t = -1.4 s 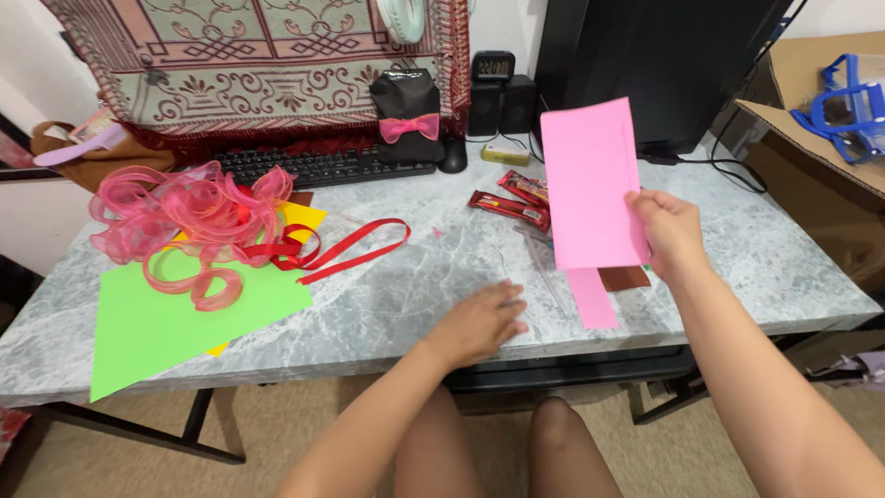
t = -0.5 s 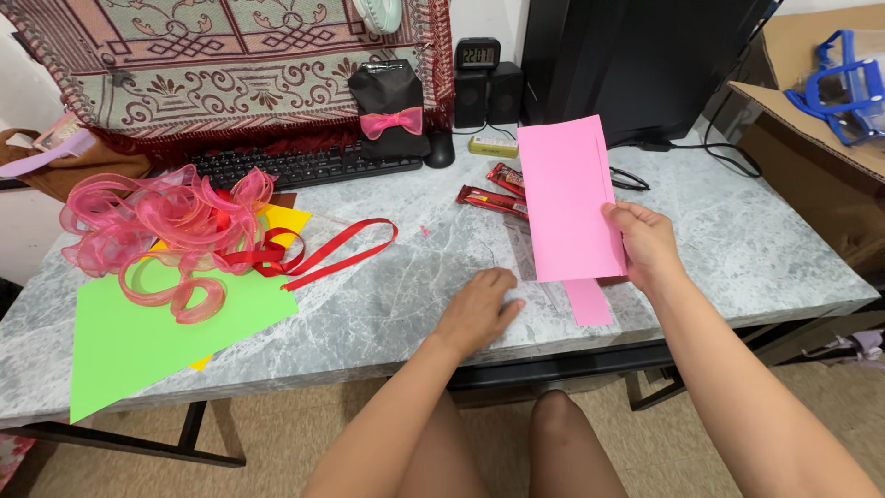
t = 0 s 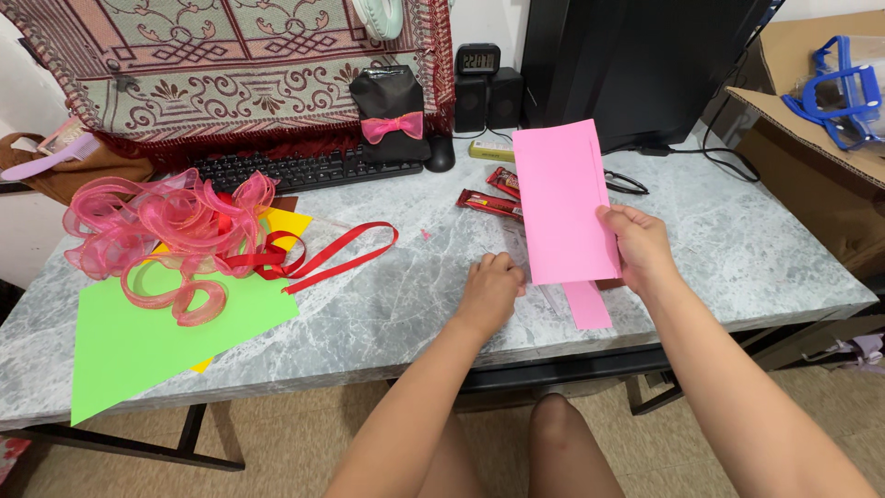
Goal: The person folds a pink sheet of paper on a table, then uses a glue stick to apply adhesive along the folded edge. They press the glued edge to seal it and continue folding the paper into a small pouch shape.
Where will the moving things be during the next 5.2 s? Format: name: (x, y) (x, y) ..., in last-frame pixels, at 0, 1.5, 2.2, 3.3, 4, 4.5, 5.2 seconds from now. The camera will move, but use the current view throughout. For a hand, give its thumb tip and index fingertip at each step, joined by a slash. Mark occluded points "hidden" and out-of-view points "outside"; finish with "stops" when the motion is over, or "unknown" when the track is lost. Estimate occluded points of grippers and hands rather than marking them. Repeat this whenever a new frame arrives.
folded pink paper sheet: (566, 205) (513, 208) (497, 217) (493, 269) (512, 287) (520, 274) (499, 269)
left hand: (521, 290)/(520, 285) (415, 229)/(413, 224) (417, 218)/(404, 229) (452, 208)/(445, 185) (465, 232)/(458, 199) (472, 234)/(464, 203) (458, 214)/(450, 214)
right hand: (603, 209)/(595, 211) (547, 208)/(540, 210) (531, 215)/(523, 216) (497, 215)/(489, 209) (519, 207)/(513, 190) (525, 215)/(526, 199) (515, 222)/(510, 207)

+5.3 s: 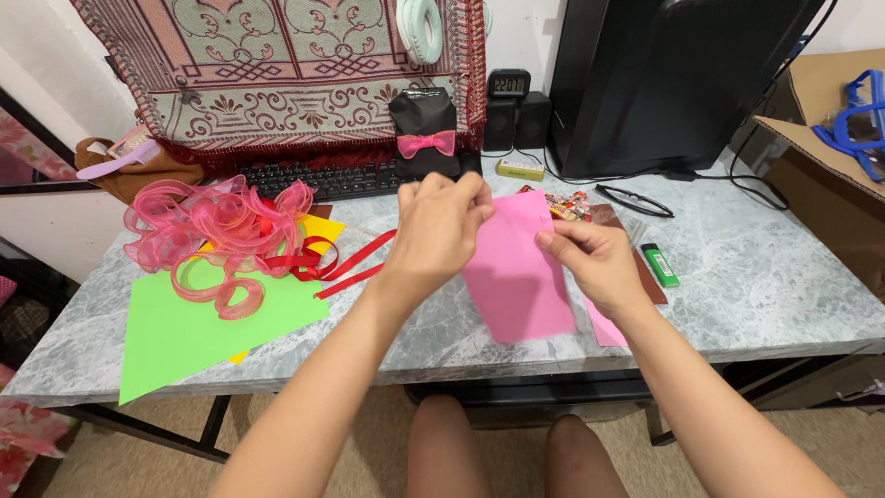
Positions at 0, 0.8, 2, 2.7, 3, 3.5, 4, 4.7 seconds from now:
folded pink paper sheet: (516, 268) (496, 257) (496, 237) (500, 246) (503, 239) (503, 247) (499, 249) (494, 252)
left hand: (490, 209)/(482, 210) (431, 228)/(437, 237) (433, 244)/(445, 236) (443, 260)/(450, 243) (442, 245)/(450, 243) (438, 249)/(442, 248) (429, 260)/(428, 236) (422, 256)/(409, 225)
right hand: (543, 237)/(535, 227) (573, 253)/(563, 250) (582, 238)/(584, 235) (599, 214)/(585, 217) (593, 225)/(585, 227) (589, 227)/(581, 228) (574, 230)/(582, 219) (562, 246)/(585, 203)

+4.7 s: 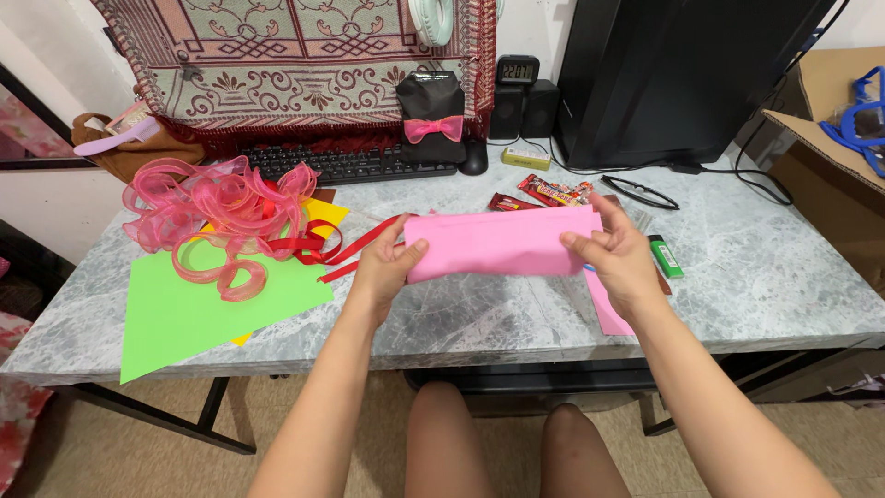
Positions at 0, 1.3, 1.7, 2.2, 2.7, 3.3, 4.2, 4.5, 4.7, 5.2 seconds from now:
folded pink paper sheet: (501, 243) (484, 244) (487, 256) stops
left hand: (429, 246)/(415, 215) (485, 277)/(439, 235) (438, 304)/(437, 255) (459, 304)/(457, 296) (461, 293)/(457, 287) (459, 291)/(446, 293) stops
right hand: (569, 239)/(592, 197) (497, 287)/(489, 267) (525, 295)/(512, 282) (517, 314)/(515, 302) (515, 300)/(523, 304) (513, 293)/(528, 297) stops

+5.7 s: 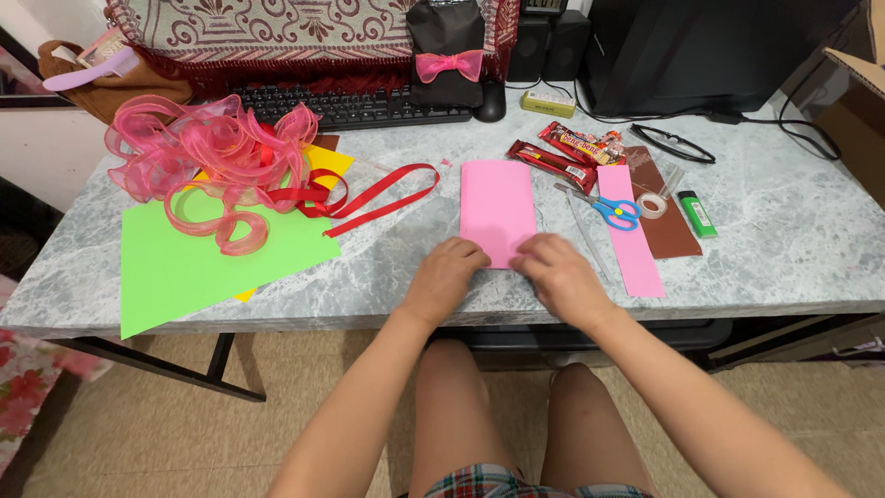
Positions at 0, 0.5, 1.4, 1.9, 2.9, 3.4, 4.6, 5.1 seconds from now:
folded pink paper sheet: (498, 213) (496, 211) (491, 217) (583, 189) (602, 259) (603, 284) (567, 289) (560, 246)
left hand: (472, 267)/(485, 261) (474, 284)/(485, 267) (472, 263)/(465, 250) (554, 177)/(532, 152) (572, 158)/(593, 115) (569, 186)/(603, 137) (553, 194)/(553, 188) (535, 187)/(562, 165)
right hand: (533, 273)/(516, 258) (521, 287)/(501, 261) (541, 266)/(549, 234) (649, 169)/(646, 163) (630, 181)/(616, 166) (630, 190)/(613, 172) (587, 204)/(576, 229) (618, 196)/(623, 139)

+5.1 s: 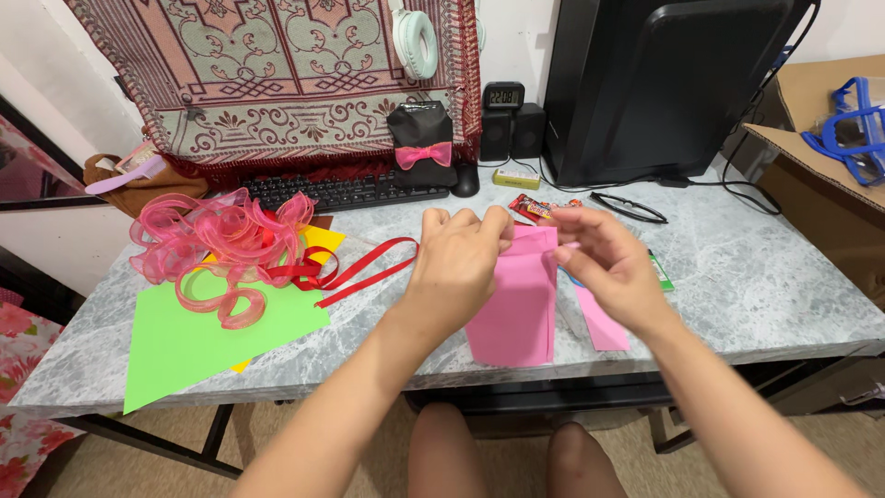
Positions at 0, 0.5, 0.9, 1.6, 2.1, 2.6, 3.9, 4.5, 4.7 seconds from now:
folded pink paper sheet: (513, 297) (550, 289) (528, 321) (527, 325) (529, 301) (514, 313) (526, 292) (515, 312) (512, 309)
left hand: (488, 251)/(503, 233) (530, 265)/(529, 215) (539, 260)/(535, 242) (537, 254)/(545, 241) (542, 274)/(523, 262) (547, 281)/(522, 259) (514, 262)/(506, 217) (528, 267)/(514, 231) (518, 261)/(500, 228)
right hand: (556, 255)/(554, 211) (548, 270)/(547, 208) (564, 267)/(569, 232) (564, 272)/(558, 244) (570, 280)/(568, 252) (566, 293)/(555, 261) (592, 271)/(591, 233) (554, 247)/(555, 217) (548, 247)/(549, 221)

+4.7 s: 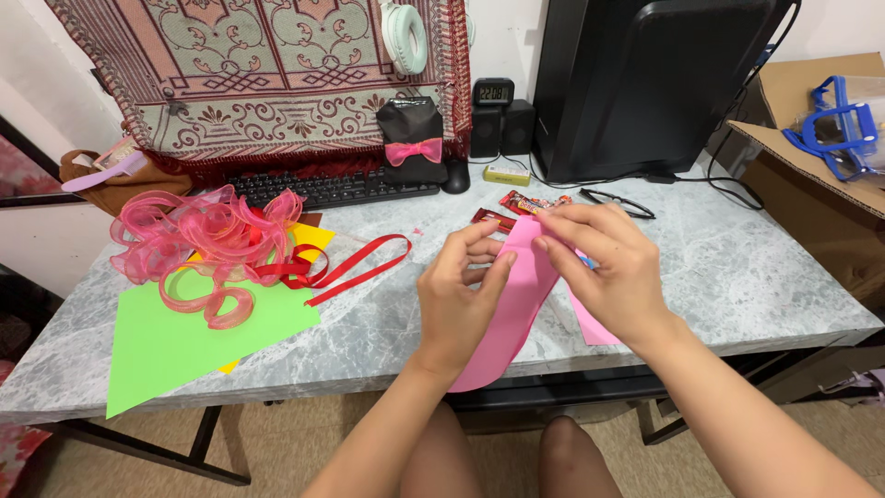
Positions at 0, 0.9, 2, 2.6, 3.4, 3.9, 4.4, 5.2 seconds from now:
folded pink paper sheet: (506, 304) (527, 330) (505, 325) (504, 323) (492, 332) (494, 318) (499, 316) (505, 326)
left hand: (512, 256)/(494, 222) (533, 264)/(521, 261) (500, 258)/(507, 265) (497, 258)/(511, 267) (502, 255)/(506, 272) (497, 255)/(501, 258) (496, 258)/(497, 256) (489, 258)/(479, 241)
right hand: (542, 241)/(543, 215) (552, 265)/(552, 264) (529, 259)/(519, 245) (534, 270)/(520, 253) (536, 266)/(527, 262) (515, 265)/(513, 248) (517, 259)/(516, 259) (549, 251)/(537, 246)

